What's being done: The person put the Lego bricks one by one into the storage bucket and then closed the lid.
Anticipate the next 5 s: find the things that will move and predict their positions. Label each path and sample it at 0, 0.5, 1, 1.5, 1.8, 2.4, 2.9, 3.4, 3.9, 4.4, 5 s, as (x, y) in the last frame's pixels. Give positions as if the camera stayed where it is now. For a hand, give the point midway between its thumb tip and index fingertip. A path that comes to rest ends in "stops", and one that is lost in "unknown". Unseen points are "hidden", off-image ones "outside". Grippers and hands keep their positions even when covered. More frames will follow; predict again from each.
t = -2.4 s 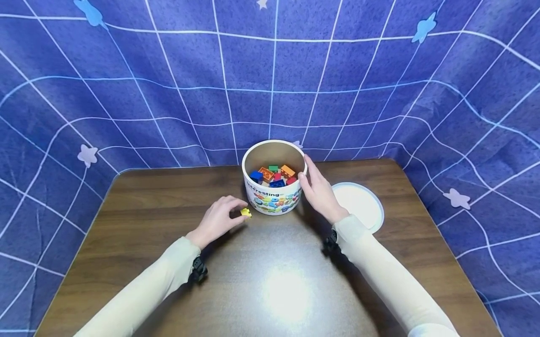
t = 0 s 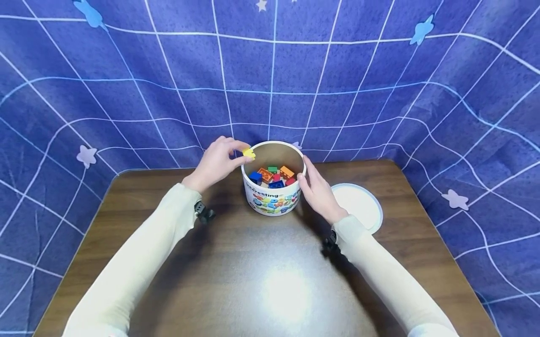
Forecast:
small yellow Lego brick: (249, 154) (265, 154) (265, 153) (262, 183) hidden hidden hidden hidden hidden hidden hidden
left hand: (246, 155) (262, 156) (261, 155) (265, 157) (264, 161) (257, 168) (290, 199) (322, 215) (318, 210) stops
right hand: (295, 165) (295, 164) (294, 165) (295, 165) (295, 165) (296, 164) (318, 177) (361, 198) (374, 203) stops

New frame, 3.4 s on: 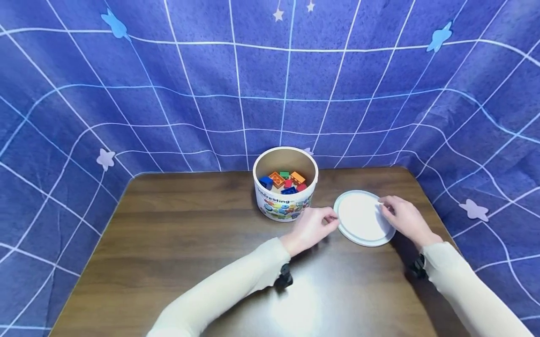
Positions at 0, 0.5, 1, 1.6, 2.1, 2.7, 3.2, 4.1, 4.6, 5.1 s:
round white bucket lid: (364, 218) (364, 217) (363, 217) (362, 218) (363, 218) (367, 214) (367, 205) (343, 181) (316, 164) (298, 146)
left hand: (334, 221) (330, 216) (330, 217) (329, 220) (332, 220) (335, 218) (336, 205) (308, 182) (280, 164) (261, 150)
right hand: (374, 205) (388, 210) (386, 212) (386, 214) (389, 211) (395, 207) (398, 200) (377, 174) (350, 157) (332, 144)

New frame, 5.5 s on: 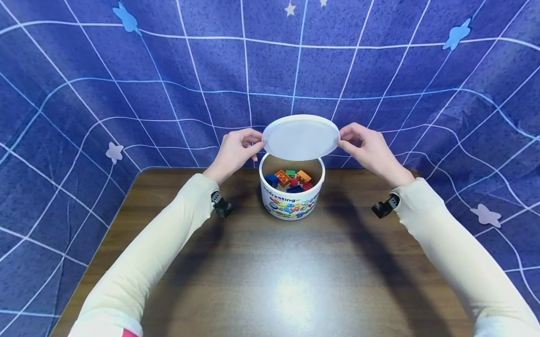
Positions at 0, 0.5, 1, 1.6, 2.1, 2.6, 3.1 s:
round white bucket lid: (301, 137) (296, 142) (294, 153) (292, 165) (292, 169) stops
left hand: (260, 140) (255, 143) (256, 152) (256, 165) stops
right hand: (333, 140) (328, 140) (324, 153) (320, 168) (320, 171) (315, 169) (313, 170)

